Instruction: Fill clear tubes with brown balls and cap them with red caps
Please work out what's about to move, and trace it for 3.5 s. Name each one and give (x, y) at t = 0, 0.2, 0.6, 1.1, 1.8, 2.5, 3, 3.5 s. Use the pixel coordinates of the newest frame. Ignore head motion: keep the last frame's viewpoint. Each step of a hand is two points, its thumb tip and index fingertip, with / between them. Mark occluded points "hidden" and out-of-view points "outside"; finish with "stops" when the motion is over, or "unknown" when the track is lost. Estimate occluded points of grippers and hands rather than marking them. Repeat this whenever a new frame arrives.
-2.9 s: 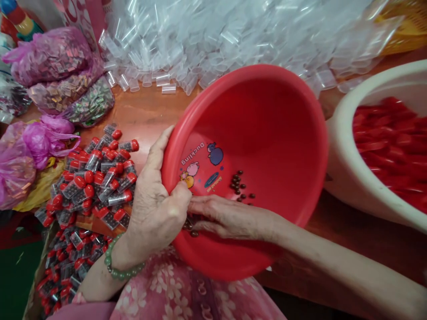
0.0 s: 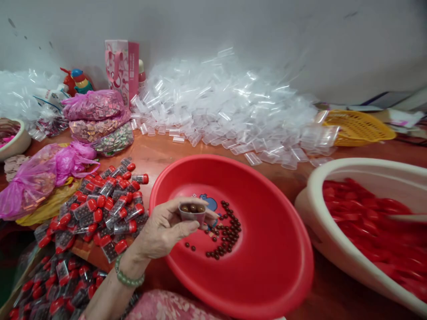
clear tube of brown balls: (192, 213) (191, 214) (181, 208) (186, 209) (187, 220) (193, 227) (191, 229) (190, 222)
red caps: hidden (304, 211) (221, 211) (212, 204) (215, 198) (211, 203) (215, 201) (205, 202)
left hand: (203, 220)/(206, 205) (205, 222)/(205, 209) (205, 213)/(196, 205) (208, 210)/(205, 206) (208, 228)/(208, 223) (200, 258)/(215, 219) (186, 250)/(216, 218) (195, 228)/(213, 216)

